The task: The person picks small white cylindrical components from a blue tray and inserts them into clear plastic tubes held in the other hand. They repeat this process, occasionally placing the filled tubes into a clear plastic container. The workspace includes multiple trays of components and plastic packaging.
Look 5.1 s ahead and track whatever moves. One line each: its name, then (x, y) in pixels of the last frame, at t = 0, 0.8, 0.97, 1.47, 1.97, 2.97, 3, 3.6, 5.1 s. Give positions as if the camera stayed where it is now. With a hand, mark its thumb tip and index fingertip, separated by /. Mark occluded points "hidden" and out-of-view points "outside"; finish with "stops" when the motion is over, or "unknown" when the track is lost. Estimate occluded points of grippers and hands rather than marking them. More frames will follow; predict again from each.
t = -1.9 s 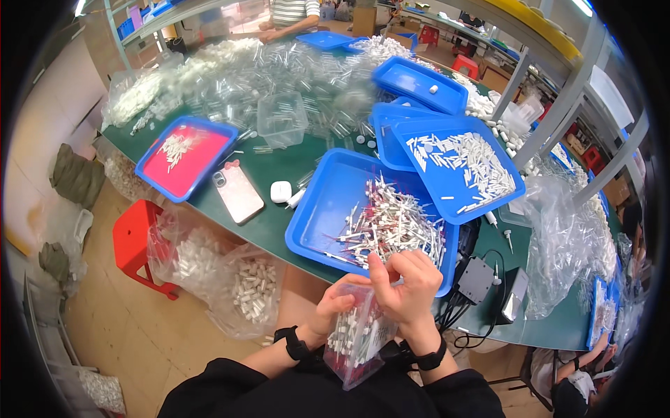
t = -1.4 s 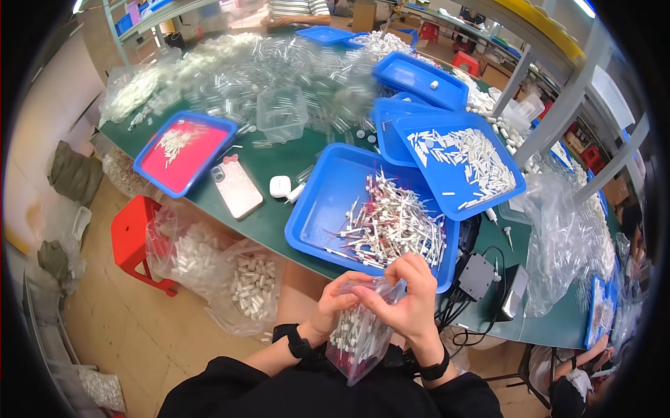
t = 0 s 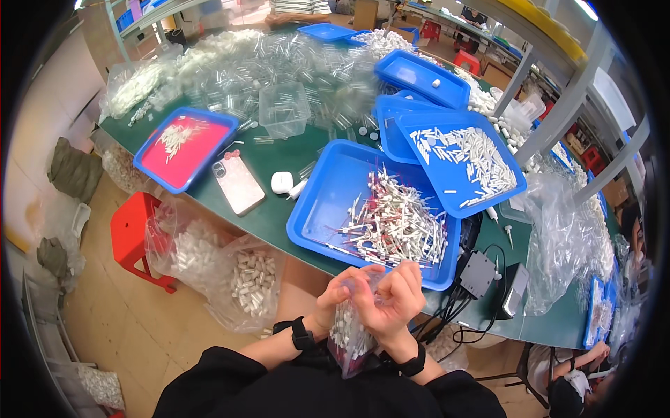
clear plastic box of red-tipped sticks: (351, 332) (340, 296) (338, 284) (332, 255) (312, 231) (300, 211) (298, 211) (318, 179) (302, 173)
clear lid with white label: (360, 334) (357, 294) (355, 279) (350, 247) (315, 221) (301, 196) (295, 194) (320, 162) (358, 111)
left hand: (342, 287)/(367, 280) (294, 238)/(335, 233) (285, 226)/(331, 219) (283, 200)/(325, 190) (272, 200)/(309, 190) (265, 192)/(302, 175) (265, 192)/(302, 176) (261, 171)/(292, 149) (274, 176)/(294, 160)
right hand: (361, 275)/(384, 297) (349, 220)/(361, 227) (347, 198)/(358, 208) (342, 151)/(350, 177) (328, 162)/(346, 178) (335, 178)/(342, 176) (334, 183)/(340, 181) (367, 172)/(370, 167) (388, 178)/(407, 172)

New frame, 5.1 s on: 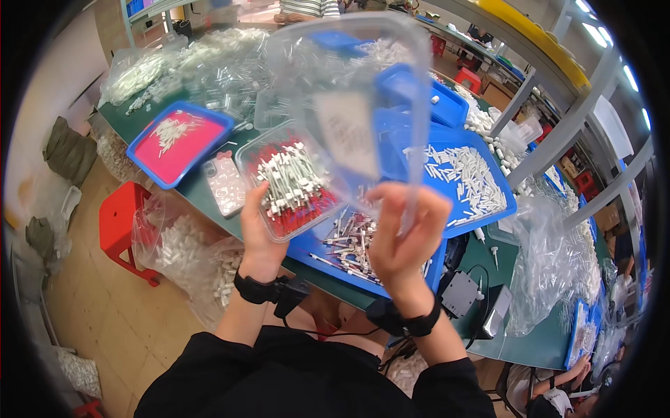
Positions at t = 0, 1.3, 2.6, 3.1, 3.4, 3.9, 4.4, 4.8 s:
clear plastic box of red-tipped sticks: (290, 182) (276, 111) (275, 119) (275, 130) (279, 138) (284, 146) (297, 156) (297, 156)
clear lid with white label: (351, 125) (338, 139) (338, 142) (333, 129) stops
thin red-tipped white stick: hidden hidden hidden hidden hidden hidden (303, 126) (361, 218)
left hand: (263, 183)/(284, 168) (258, 97)/(247, 100) (272, 119)/(269, 120) (275, 133)/(268, 133) (280, 135)/(275, 139) (287, 141)/(285, 145) (294, 143)/(300, 140) (354, 223)/(364, 212)
right hand: (375, 197)/(394, 192) (390, 261)/(393, 241) (347, 166)/(345, 163) (349, 166)/(344, 153) (385, 215)/(382, 200) (450, 276)/(446, 259) (463, 192)/(464, 186) (462, 190)/(464, 192)

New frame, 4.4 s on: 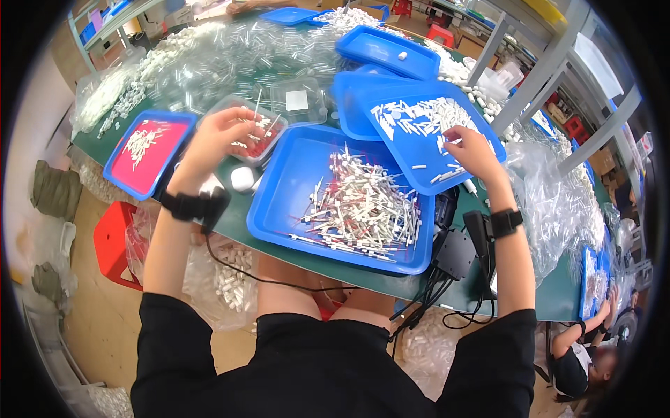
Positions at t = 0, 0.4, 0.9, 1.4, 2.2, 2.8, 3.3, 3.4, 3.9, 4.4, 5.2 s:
thin red-tipped white stick: (258, 104) (326, 189) (385, 231) (386, 238) (381, 254) hidden hidden hidden hidden hidden hidden
small white cylindrical sleeve: hidden hidden (421, 221) (415, 235) (385, 254) hidden hidden hidden hidden hidden hidden
thin red-tipped white stick: hidden hidden hidden hidden hidden hidden hidden hidden (381, 202) (383, 233) (377, 243)
small white cylindrical sleeve: hidden hidden hidden hidden hidden (457, 152) (444, 159) (441, 155) (413, 198) (401, 231) (388, 243)
left hand: (251, 124)/(258, 119) (317, 195)/(328, 181) (345, 236)/(354, 227) (337, 239)/(358, 234) (358, 251)/(371, 246) (264, 132)/(260, 130) (272, 121)/(267, 117) (273, 118)/(269, 114) (345, 214)/(355, 199) (364, 248)/(381, 225) (361, 248)/(375, 233)
right hand: (446, 145)/(447, 138) (445, 143)/(449, 145) (424, 226)/(411, 211) (422, 243)/(411, 228) (385, 262)/(386, 244) (447, 155)/(451, 143) (448, 160)/(445, 155) (445, 156)/(444, 150) (418, 212)/(407, 201) (406, 232)/(403, 220) (392, 245)/(398, 238)

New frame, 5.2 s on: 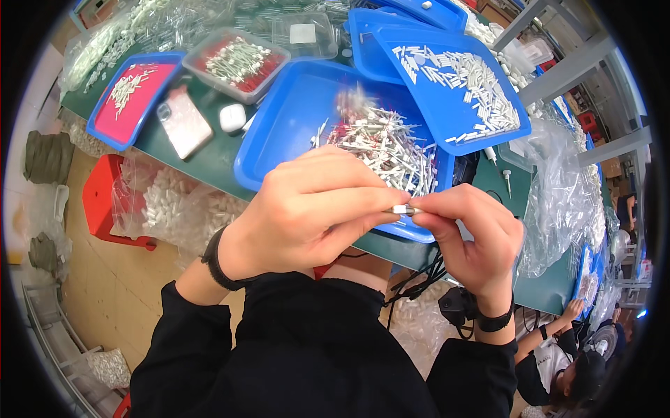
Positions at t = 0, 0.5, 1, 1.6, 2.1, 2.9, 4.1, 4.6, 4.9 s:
thin red-tipped white stick: (398, 209) (350, 163) (308, 126) stops
thin red-tipped white stick: hidden hidden hidden (311, 45) (392, 135) (387, 190) (303, 132) stops
small white cylindrical sleeve: hidden hidden hidden (457, 98) (437, 162) (411, 191) hidden hidden hidden
thin red-tipped white stick: hidden hidden hidden hidden hidden hidden hidden (239, 40) (277, 58)
left hand: (376, 211)/(397, 195) (325, 139)/(335, 111) (247, 65)/(254, 58) (282, 32)/(292, 28) (359, 125)/(361, 109) (369, 189)/(385, 177) (233, 65)/(243, 54) (251, 42)/(248, 41) (263, 23)/(274, 15)
right hand: (416, 212)/(427, 205) (466, 112)/(475, 96) (451, 99)/(443, 85) (472, 97)/(472, 84) (430, 172)/(429, 156) (419, 197)/(423, 188) (475, 119)/(478, 110) (468, 111)/(467, 107) (487, 92)/(488, 83)

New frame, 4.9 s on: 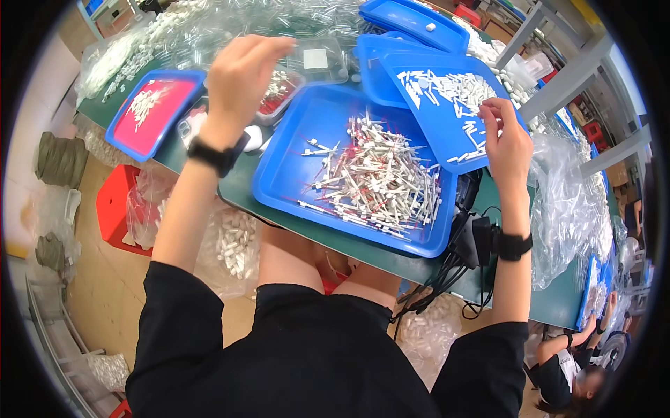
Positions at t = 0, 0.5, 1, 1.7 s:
thin red-tipped white stick: (292, 85) (426, 187) (420, 198) (404, 209)
small white cylindrical sleeve: (483, 108) (437, 190) (428, 198) (413, 210)
left hand: (279, 51)/(289, 44) (407, 190)/(416, 176) (409, 202)/(421, 184) (378, 197)/(400, 195)
right hand: (485, 111)/(486, 103) (436, 196)/(437, 177) (439, 200)/(438, 193) (412, 215)/(421, 202)

